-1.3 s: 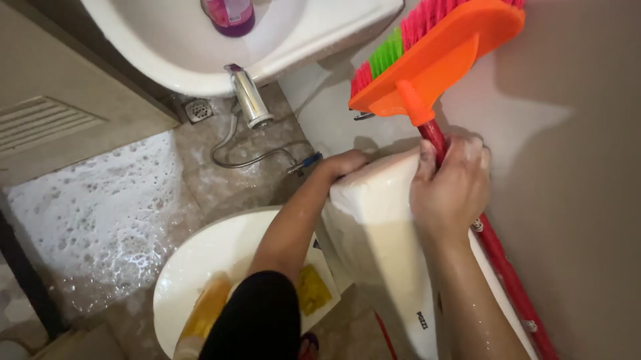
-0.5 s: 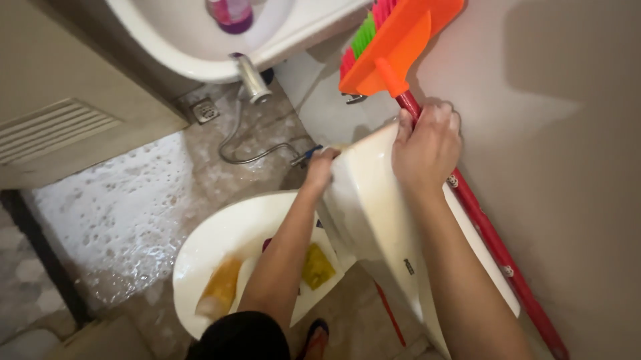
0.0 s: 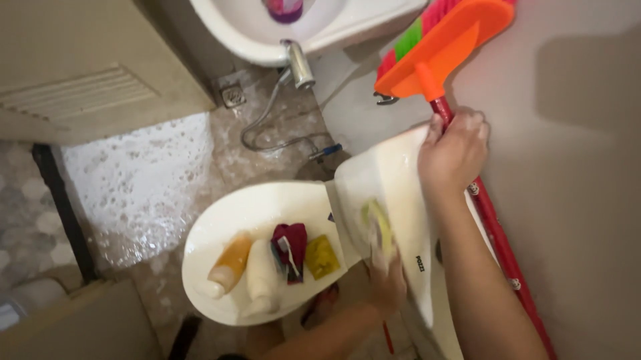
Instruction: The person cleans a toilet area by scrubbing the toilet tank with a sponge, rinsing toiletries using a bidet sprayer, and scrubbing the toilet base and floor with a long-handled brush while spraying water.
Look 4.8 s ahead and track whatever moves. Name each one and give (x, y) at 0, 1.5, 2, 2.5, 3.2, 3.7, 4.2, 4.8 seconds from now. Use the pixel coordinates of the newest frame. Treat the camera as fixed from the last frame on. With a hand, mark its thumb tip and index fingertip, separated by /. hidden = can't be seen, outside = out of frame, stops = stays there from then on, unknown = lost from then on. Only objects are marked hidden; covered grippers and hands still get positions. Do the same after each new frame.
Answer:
round yellow-green sponge: (378, 226) (390, 259) (419, 156) (424, 193) (436, 242) (452, 273) (390, 222) (388, 276)
left hand: (382, 225)/(382, 218) (402, 255)/(397, 228) (445, 183)/(452, 139) (441, 239)/(430, 215) (432, 283)/(419, 266) (466, 303)/(463, 280) (394, 260)/(389, 242) (406, 293)/(396, 279)
right hand: (436, 118)/(451, 119) (450, 122)/(463, 110) (502, 247)/(523, 219) (518, 311)/(532, 286) (556, 324)/(569, 307) (552, 318)/(564, 303) (534, 311)/(539, 302) (515, 325)/(548, 302)

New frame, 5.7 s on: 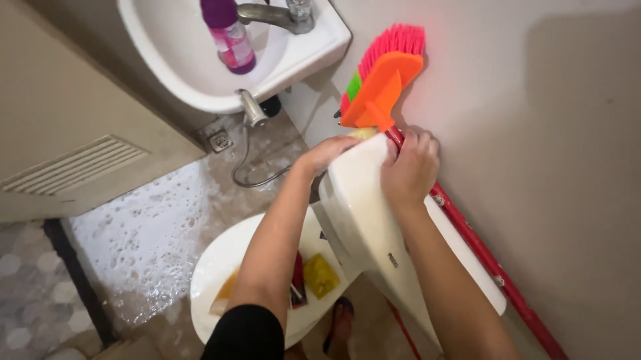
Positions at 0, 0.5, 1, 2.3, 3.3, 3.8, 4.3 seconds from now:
round yellow-green sponge: (363, 134) hidden hidden (400, 243) (439, 282) (420, 272) (384, 260)
left hand: (356, 141)/(367, 146) (357, 150)/(362, 159) (339, 161)/(337, 167) (395, 279)/(415, 239) (420, 294)/(432, 277) (445, 270)/(463, 244) (436, 264)/(451, 242)
right hand: (391, 144)/(405, 135) (387, 128)/(403, 119) (395, 123)/(411, 114) (426, 173)/(436, 153) (434, 287)/(447, 281) (430, 260)/(427, 251) (392, 258)/(383, 243)

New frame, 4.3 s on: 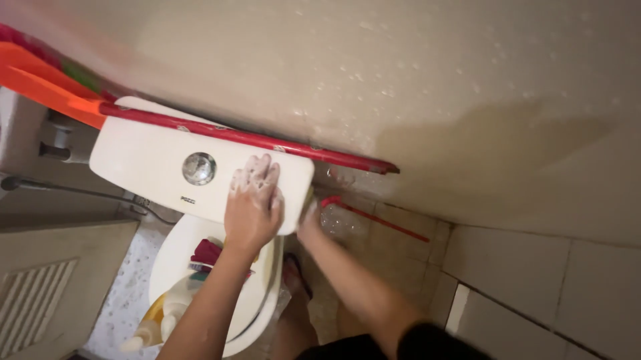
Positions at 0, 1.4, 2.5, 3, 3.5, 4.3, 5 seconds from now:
round yellow-green sponge: (311, 195) hidden (195, 123) (278, 177) (215, 160) (290, 269) (281, 332)
left hand: (276, 194)/(275, 166) (265, 142)/(264, 117) (225, 264)/(226, 245) (244, 258)/(244, 243) (279, 293)/(278, 281) outside/(278, 350) outside
right hand: (314, 189)/(301, 182) (298, 178)/(286, 175) (187, 158)/(173, 141) (256, 253)/(227, 243) (237, 202)/(227, 192) (267, 320)/(278, 318) outside

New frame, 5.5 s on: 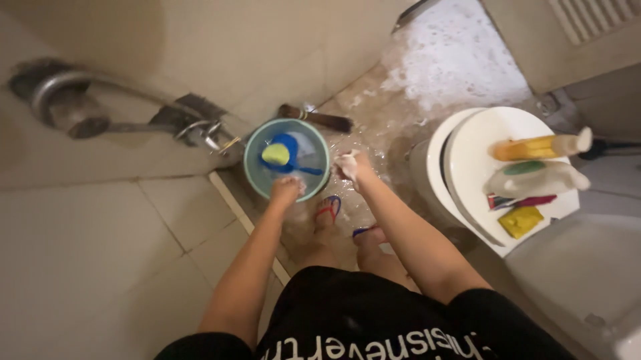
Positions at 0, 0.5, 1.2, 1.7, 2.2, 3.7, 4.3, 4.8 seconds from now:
left hand: (300, 176)/(304, 180) (406, 166)/(403, 168) outside/(639, 179) outside outside outside (629, 290)/(618, 290) outside/(635, 291)
right hand: (338, 159)/(335, 160) (447, 184)/(440, 189) outside outside outside outside outside outside

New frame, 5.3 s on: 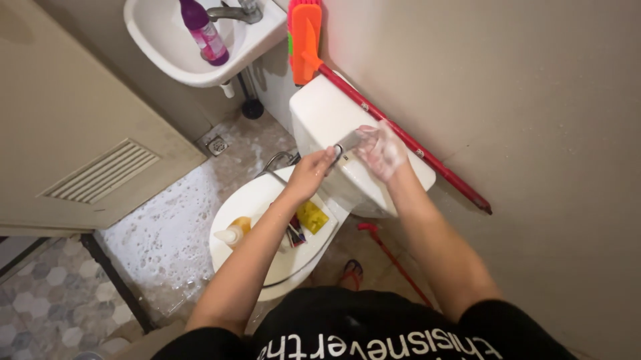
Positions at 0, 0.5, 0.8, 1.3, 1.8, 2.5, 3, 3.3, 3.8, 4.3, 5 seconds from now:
chrome bidet sprayer: (345, 146) (355, 159) (351, 149) (356, 145) (359, 147) (312, 119) (318, 128) (285, 114) (289, 124) (314, 156) (328, 169)
left hand: (333, 150)/(337, 163) (346, 164)/(338, 181) (341, 154)/(333, 176) (345, 153)/(346, 170) (354, 154)/(349, 170) (310, 130)/(307, 153) (311, 138)/(309, 160) (284, 130)/(289, 153) (285, 136)/(292, 159) (305, 162)/(306, 183) (318, 177)/(315, 191)
right hand: (380, 122)/(361, 130) (344, 117)/(344, 113) (356, 124)/(352, 124) (374, 126)/(368, 126) (377, 136)/(369, 133) (391, 147)/(396, 133) (401, 143)/(402, 140) (401, 147)/(405, 147) (373, 176)/(376, 165) (369, 181)/(373, 160) (337, 164)/(345, 134)

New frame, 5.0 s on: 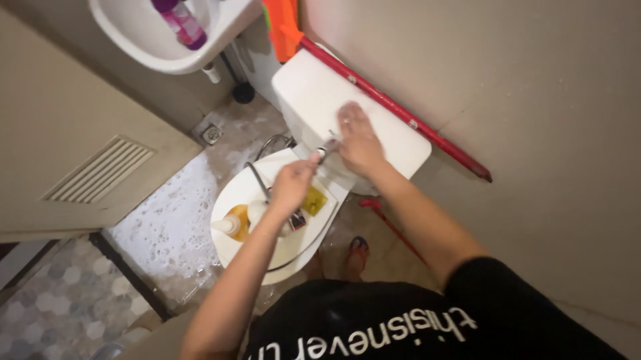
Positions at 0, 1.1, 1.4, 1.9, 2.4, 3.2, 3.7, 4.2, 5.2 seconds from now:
chrome bidet sprayer: (327, 149) (366, 161) (350, 147) (314, 114) (366, 161) (313, 146) (353, 167) (317, 193) (390, 163)
left hand: (317, 158)/(315, 173) (355, 164)/(339, 189) (341, 153)/(332, 174) (309, 121)/(305, 147) (360, 164)/(349, 183) (315, 157)/(308, 165) (298, 155)/(297, 147) (292, 143)/(289, 129) (320, 110)/(311, 87)
right hand: (336, 143)/(342, 111) (366, 112)/(358, 128) (379, 129)/(361, 126) (420, 165)/(403, 163) (430, 170)/(415, 167) (372, 165)/(356, 165) (336, 171)/(336, 175) (307, 202)/(318, 197) (374, 167)/(380, 179)

